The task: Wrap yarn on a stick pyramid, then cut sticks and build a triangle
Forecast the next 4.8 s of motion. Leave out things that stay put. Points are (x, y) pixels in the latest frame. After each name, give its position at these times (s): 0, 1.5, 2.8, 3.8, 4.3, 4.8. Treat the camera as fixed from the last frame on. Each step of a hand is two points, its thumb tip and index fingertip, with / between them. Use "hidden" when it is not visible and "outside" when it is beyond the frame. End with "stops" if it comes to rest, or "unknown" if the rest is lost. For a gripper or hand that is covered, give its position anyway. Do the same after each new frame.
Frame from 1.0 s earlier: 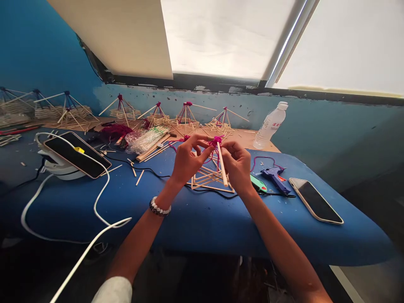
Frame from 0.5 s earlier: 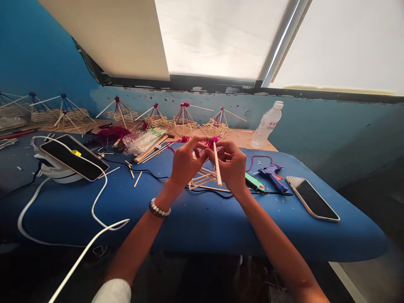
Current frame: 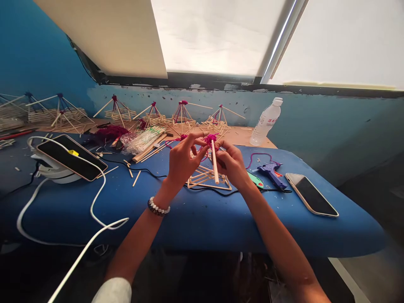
left hand: (210, 147)/(206, 136) (205, 139)/(205, 138) (206, 145)/(206, 139) (215, 148)/(208, 152) (216, 152)/(210, 150) (200, 134)/(195, 139)
right hand: (214, 153)/(217, 152) (252, 137)/(246, 139) (245, 139)/(236, 137) (226, 145)/(228, 146) (221, 150)/(223, 151) (239, 137)/(238, 136)

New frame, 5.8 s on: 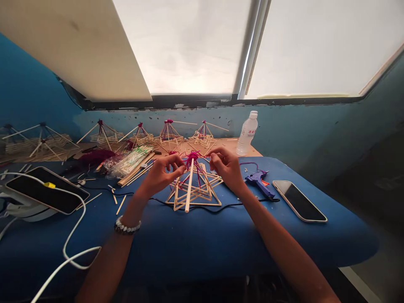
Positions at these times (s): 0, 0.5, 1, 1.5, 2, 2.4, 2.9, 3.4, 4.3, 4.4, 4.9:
wooden stick pyramid with yarn-bound handle stick: (194, 185) (195, 189) (194, 186) (192, 187) (188, 187) (188, 189) (185, 190) (187, 190) (189, 189) (189, 188) (185, 192)
magenta yarn strand: (193, 157) (193, 157) (193, 157) (190, 158) (187, 159) (191, 159) (190, 160) (191, 158) (193, 158) (192, 157) (190, 172)
left hand: (187, 167)/(183, 171) (196, 178)/(193, 182) (191, 163)/(194, 152) (186, 158)/(181, 146) (184, 157)/(175, 151) (192, 164)/(187, 160) (192, 169)/(188, 165) (196, 169)/(190, 165) (192, 164)/(189, 163) (190, 162)/(188, 161) (192, 170)/(188, 163)
right hand: (209, 154)/(208, 158) (191, 170)/(193, 172) (209, 151)/(210, 159) (174, 150)/(186, 153) (174, 145)/(186, 153) (195, 169)/(197, 173) (182, 173)/(191, 169) (187, 168)/(193, 171) (204, 155)/(210, 155) (197, 148)/(203, 149) (174, 171)/(187, 164)

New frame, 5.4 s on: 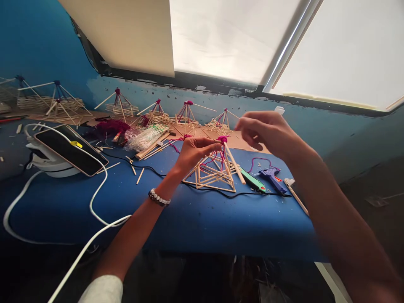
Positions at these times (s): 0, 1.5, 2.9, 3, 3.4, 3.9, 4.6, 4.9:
right hand: (236, 128)/(239, 139) (220, 149)/(221, 150) (219, 156)/(220, 150) (218, 156)/(221, 150) (215, 156)/(226, 151) (214, 156)/(228, 151) (223, 156)/(217, 144) (223, 157)/(219, 146)

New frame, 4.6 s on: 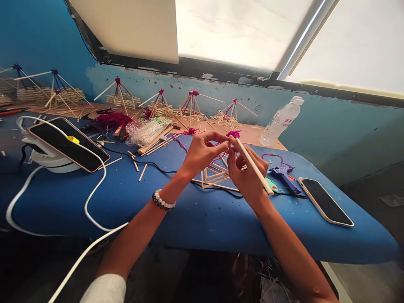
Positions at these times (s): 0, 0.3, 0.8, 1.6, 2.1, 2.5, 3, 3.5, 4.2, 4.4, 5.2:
left hand: (235, 144)/(231, 143) (235, 143)/(231, 142) (236, 142)/(228, 140) (234, 140)/(223, 130) (231, 138)/(217, 126) (232, 135)/(216, 124) (236, 137)/(226, 132) (235, 136)/(229, 136) (228, 130)/(221, 132) (229, 131)/(223, 132) (226, 130)/(220, 133)
right hand: (233, 153)/(226, 139) (233, 154)/(229, 141) (234, 152)/(231, 142) (233, 149)/(227, 141) (241, 128)/(241, 134) (226, 135)/(233, 139) (228, 133)/(238, 137) (231, 134)/(241, 139) (240, 130)/(248, 134) (236, 134)/(242, 136) (250, 148)/(253, 152)

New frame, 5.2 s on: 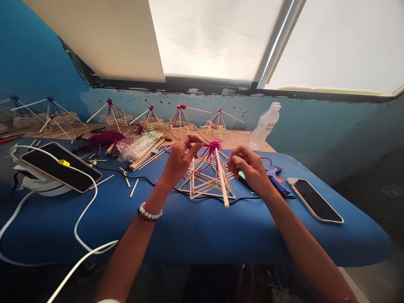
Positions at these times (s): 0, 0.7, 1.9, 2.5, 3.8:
left hand: (205, 142)/(202, 145) (202, 142)/(200, 145) (218, 160)/(215, 164) (211, 159)/(205, 170) (221, 157)/(220, 159)
right hand: (231, 157)/(234, 159) (233, 161)/(237, 163) (219, 168)/(216, 171) (222, 168)/(219, 172) (218, 158)/(217, 160)

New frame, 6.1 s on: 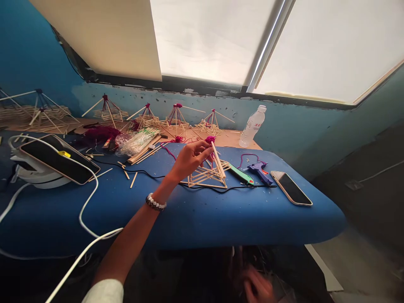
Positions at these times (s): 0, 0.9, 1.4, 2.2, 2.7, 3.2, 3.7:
green utility knife: (241, 174) (237, 164) (233, 164) (225, 155) stops
left hand: (216, 150)/(213, 154) (209, 151)/(203, 161) (210, 153)/(207, 162) (205, 152)/(202, 161) stops
right hand: (248, 276)/(239, 279) (240, 168)/(238, 161) (238, 169)/(230, 157) (228, 158)/(222, 147) (227, 159)/(221, 149) stops

